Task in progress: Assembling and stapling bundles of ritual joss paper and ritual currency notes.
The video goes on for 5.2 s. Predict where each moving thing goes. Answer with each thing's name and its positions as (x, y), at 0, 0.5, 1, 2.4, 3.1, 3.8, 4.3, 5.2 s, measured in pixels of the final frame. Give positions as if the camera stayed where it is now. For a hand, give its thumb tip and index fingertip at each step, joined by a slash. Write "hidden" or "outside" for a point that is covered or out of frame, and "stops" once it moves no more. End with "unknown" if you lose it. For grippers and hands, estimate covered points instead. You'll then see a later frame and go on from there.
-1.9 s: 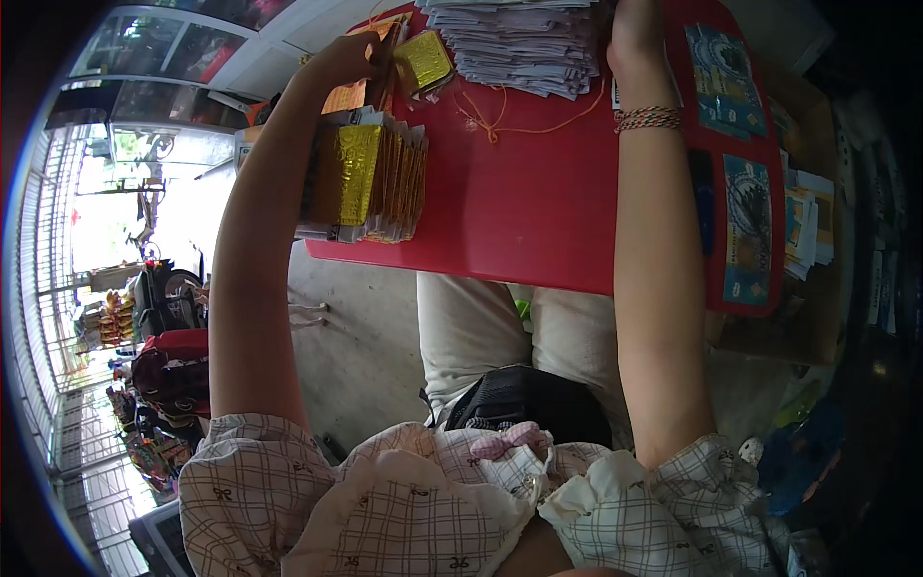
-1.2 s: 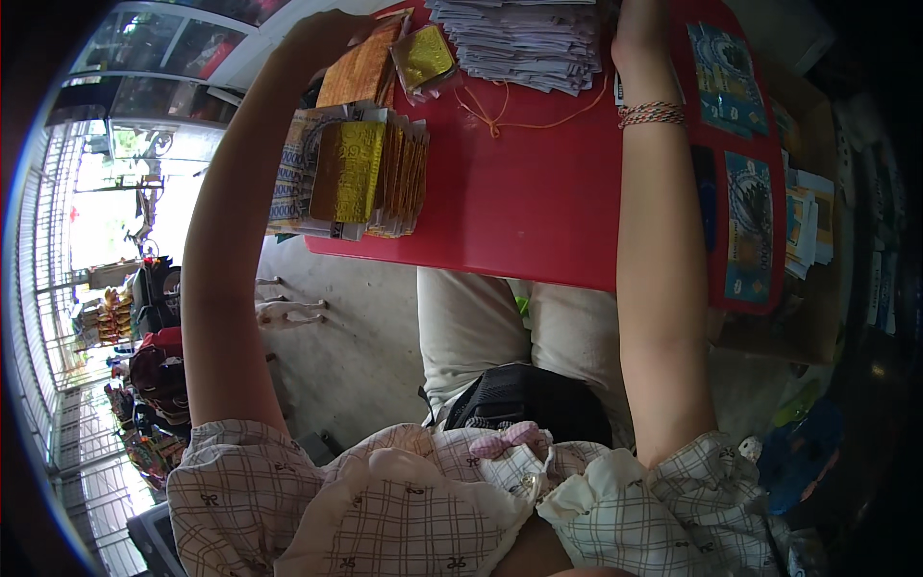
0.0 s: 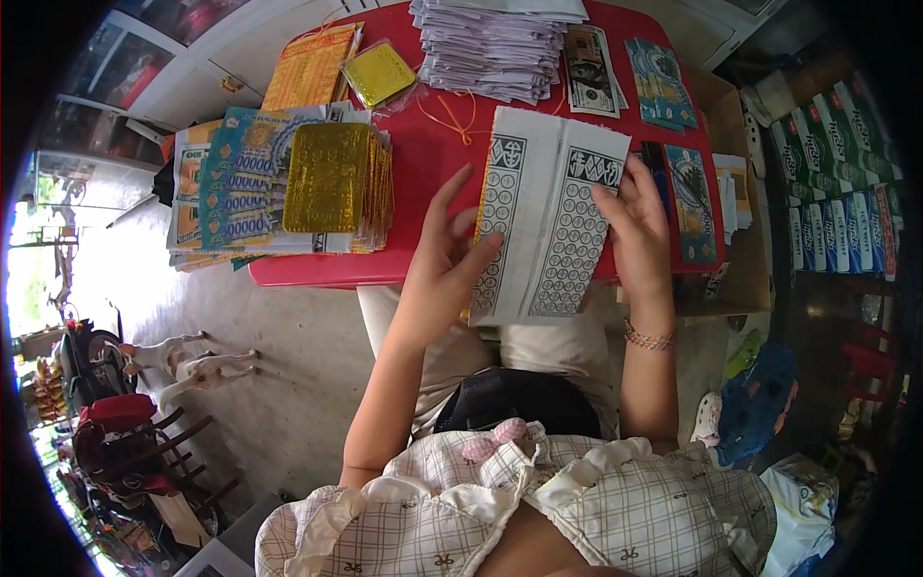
white joss paper with black coin print: (548, 216) (567, 194) (520, 267) (537, 220) (530, 217) (515, 199) (528, 287) (528, 287)
orange printed joss paper sheet: (479, 231) (518, 147) (531, 205) (530, 146) (559, 206) (590, 282) (588, 287) (584, 296)
left hand: (496, 241)/(471, 174) (498, 235)/(475, 202) (525, 231)/(517, 186) (484, 189)/(489, 173) (483, 183)/(483, 165) (479, 157)/(441, 112) (470, 93)/(459, 51) outside
right hand: (600, 185)/(606, 144) (695, 195)/(661, 149) (566, 244)/(556, 201) (593, 198)/(583, 198) (588, 192)/(581, 177) (580, 165)/(590, 133) outside (592, 31)/outside

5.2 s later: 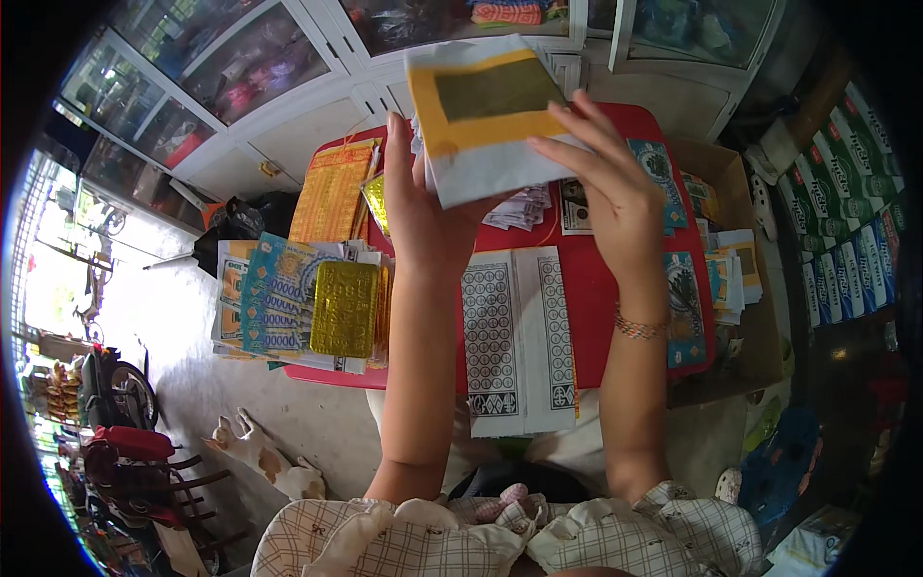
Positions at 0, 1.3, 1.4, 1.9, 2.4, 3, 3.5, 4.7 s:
joss paper with gold square and yellow border: (487, 115) (532, 352) (527, 358) (520, 328) (518, 324) (514, 321) (528, 336) (528, 336)
ritual 100-dollar note: (575, 209) (575, 209) (575, 209) (575, 209) (575, 209) (575, 209) (575, 209) (457, 327)
left hand: (396, 116)/(471, 98) (498, 387)/(488, 380) (494, 391)/(483, 378) (482, 392)/(462, 356) (481, 390)/(460, 350) (484, 392)/(464, 348) (473, 383)/(461, 340) (419, 278)/(501, 273)
right hand: (571, 164)/(536, 136) (589, 308)/(598, 266) (579, 315)/(591, 268) (563, 282)/(573, 245) (563, 277)/(575, 243) (568, 277)/(576, 245) (605, 234)/(601, 204) (506, 346)/(499, 339)

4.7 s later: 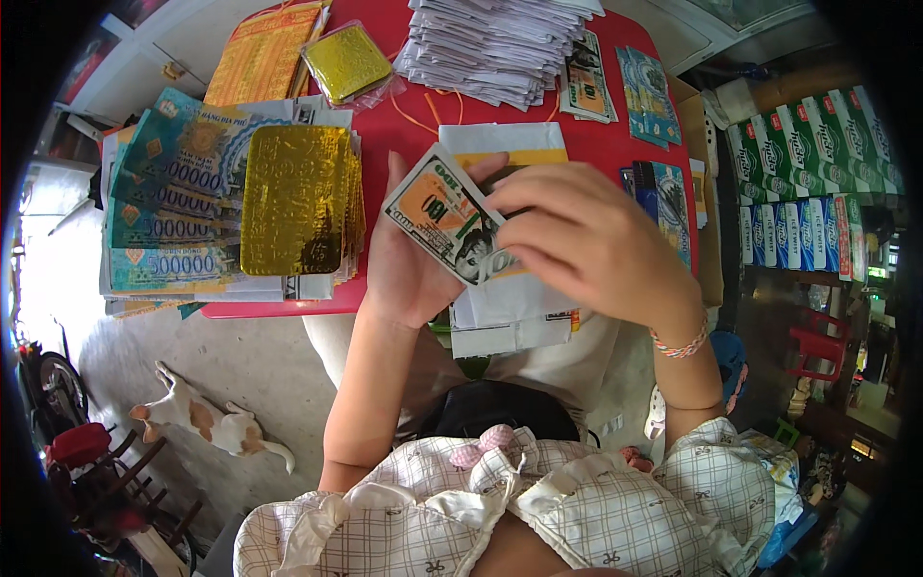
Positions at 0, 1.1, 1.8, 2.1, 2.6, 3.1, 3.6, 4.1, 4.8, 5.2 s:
ritual 100-dollar note: (454, 219) (474, 219) (463, 222) (461, 221) (461, 219) (457, 215) (463, 230) (445, 214) (543, 229) (535, 216)
ritual 100-dollar note: (584, 79) (584, 79) (588, 97) (585, 93) (580, 76) (540, 242) (544, 252) (508, 237) (570, 233) (572, 240)
left hand: (383, 158)/(495, 155) (485, 205)/(506, 173) (470, 209)/(502, 172) (469, 207)/(505, 172) (471, 207)/(504, 173) (468, 205)/(495, 179) (472, 199)/(501, 186) (491, 236)/(505, 204) (458, 271)/(459, 205) (461, 235)/(437, 172)
right hand: (518, 246)/(516, 235) (588, 110)/(587, 84) (600, 103)/(623, 103) (586, 135)/(601, 125) (591, 105)/(602, 96) (522, 182)/(503, 194) (514, 197)/(526, 175) (484, 184)/(505, 143) (588, 182)/(595, 150) (570, 195)/(573, 164)

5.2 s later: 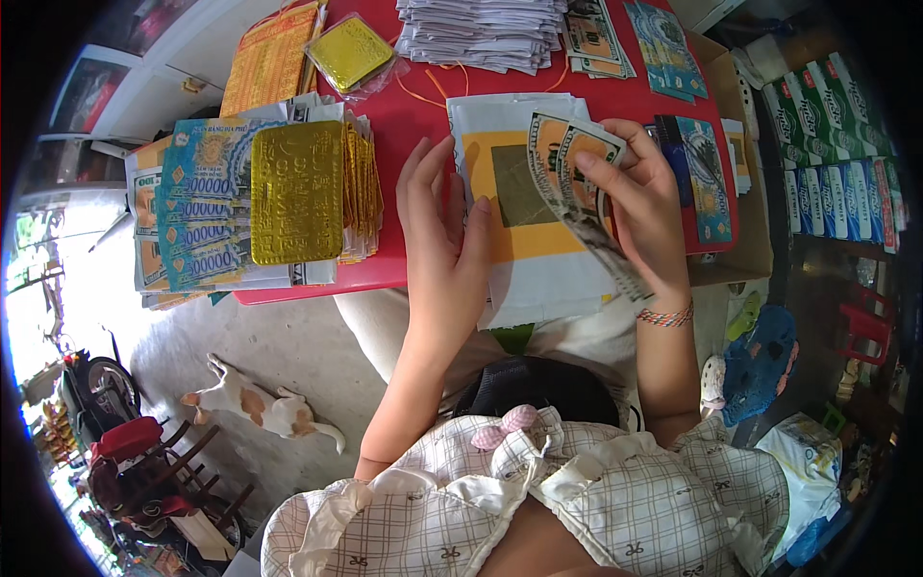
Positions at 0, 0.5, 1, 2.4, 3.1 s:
ritual 100-dollar note: (555, 180) (509, 201) (504, 193) (488, 140) (492, 128)
ritual 100-dollar note: (594, 202) (550, 218) (545, 209) (540, 177) (545, 170)
left hand: (479, 205)/(447, 145) (472, 206)/(439, 138) (463, 198)/(438, 134) (478, 197)/(507, 165) (513, 209)/(514, 170)
right hand: (586, 155)/(590, 124) (569, 160)/(580, 129) (553, 154)/(566, 127) (519, 128)/(540, 97) (543, 114)/(567, 92)

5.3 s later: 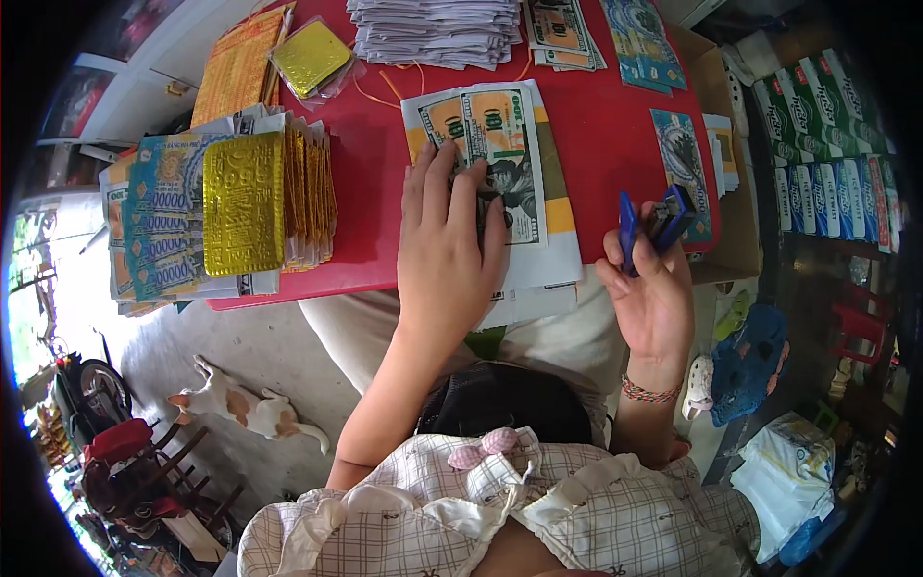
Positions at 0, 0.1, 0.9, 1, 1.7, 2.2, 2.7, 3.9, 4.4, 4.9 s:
white joss paper with black coin print: (528, 304) (528, 304) (528, 304) (528, 304) (528, 304) (528, 304) (528, 304) (513, 321) (495, 343) (490, 339)
joss paper with gold square and yellow border: (545, 248) (545, 248) (545, 248) (545, 248) (545, 248) (545, 248) (545, 248) (551, 266) (544, 299) (544, 299)
ritual 100-dollar note: (447, 127) (447, 127) (447, 127) (447, 127) (447, 127) (447, 127) (447, 127) (484, 132) (510, 152) (513, 154)
ritual 100-dollar note: (505, 169) (505, 169) (505, 169) (505, 169) (505, 169) (505, 169) (505, 169) (532, 184) (542, 209) (544, 213)
blue and black stapler: (655, 228) (657, 229) (655, 250) (672, 262) (660, 276) (643, 215) (560, 121) (568, 101) (584, 147) (556, 121)
left hand: (491, 206)/(478, 169) (491, 206)/(478, 169) (492, 207)/(478, 170) (492, 207)/(479, 170) (488, 206)/(478, 169) (490, 209)/(478, 170) (493, 209)/(479, 169) (510, 220)/(502, 180) (511, 239)/(517, 201) (514, 240)/(518, 204)
right hand: (645, 240)/(637, 204) (648, 243)/(639, 205) (706, 247)/(694, 207) (717, 261)/(706, 212) (670, 281)/(670, 239) (624, 210)/(631, 177) (553, 137)/(545, 101) (566, 109)/(539, 77) (603, 152)/(575, 111) (580, 125)/(544, 89)

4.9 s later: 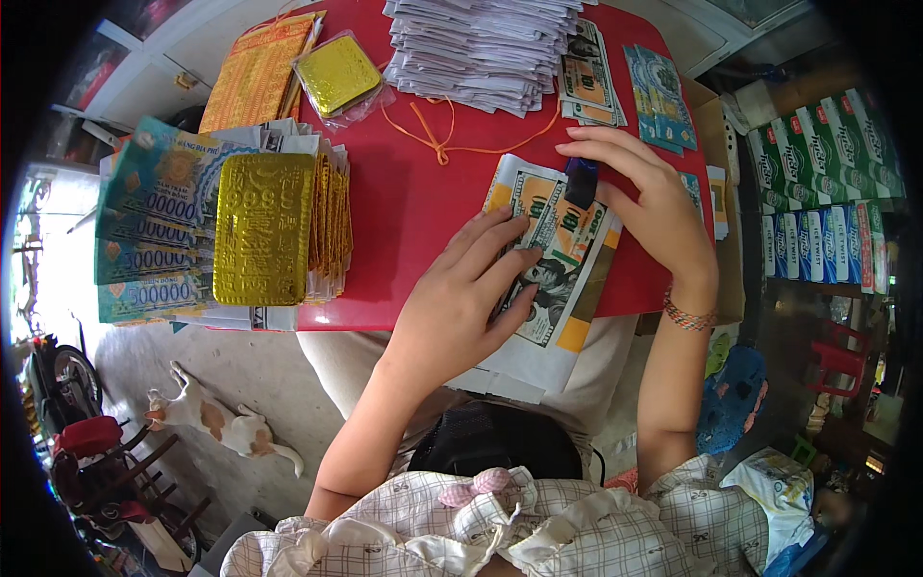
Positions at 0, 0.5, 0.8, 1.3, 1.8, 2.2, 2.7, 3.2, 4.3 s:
white joss paper with black coin print: (499, 387) (499, 387) (499, 387) (499, 387) (499, 387) (499, 387) (499, 387) (508, 356) (496, 360)
joss paper with gold square and yellow border: (551, 346) (551, 346) (551, 346) (551, 346) (551, 346) (551, 346) (551, 346) (498, 243) (499, 262)
ritual 100-dollar note: (532, 202) (532, 202) (532, 202) (532, 202) (532, 202) (532, 202) (532, 202) (521, 257) (480, 241)
ritual 100-dollar note: (560, 264) (560, 264) (560, 264) (560, 264) (560, 264) (560, 264) (560, 264) (557, 294) (538, 266)
blue and black stapler: (581, 179) (578, 176) (578, 176) (578, 176) (600, 175) (616, 159) (645, 158) stops
left hand: (527, 290)/(535, 256) (526, 289)/(534, 255) (526, 292)/(532, 259) (530, 288)/(533, 257) (531, 285)/(533, 256) (530, 285)/(532, 255) (526, 288)/(525, 220) (529, 285)/(503, 218) (492, 278)/(478, 236)
right hand: (599, 181)/(572, 144) (832, 140)/(794, 156) (695, 119)/(695, 178) (667, 79)/(667, 152) (620, 179)/(598, 154) (622, 160)/(615, 134) (557, 220)/(580, 179) (585, 254)/(601, 196) (562, 252)/(573, 199)

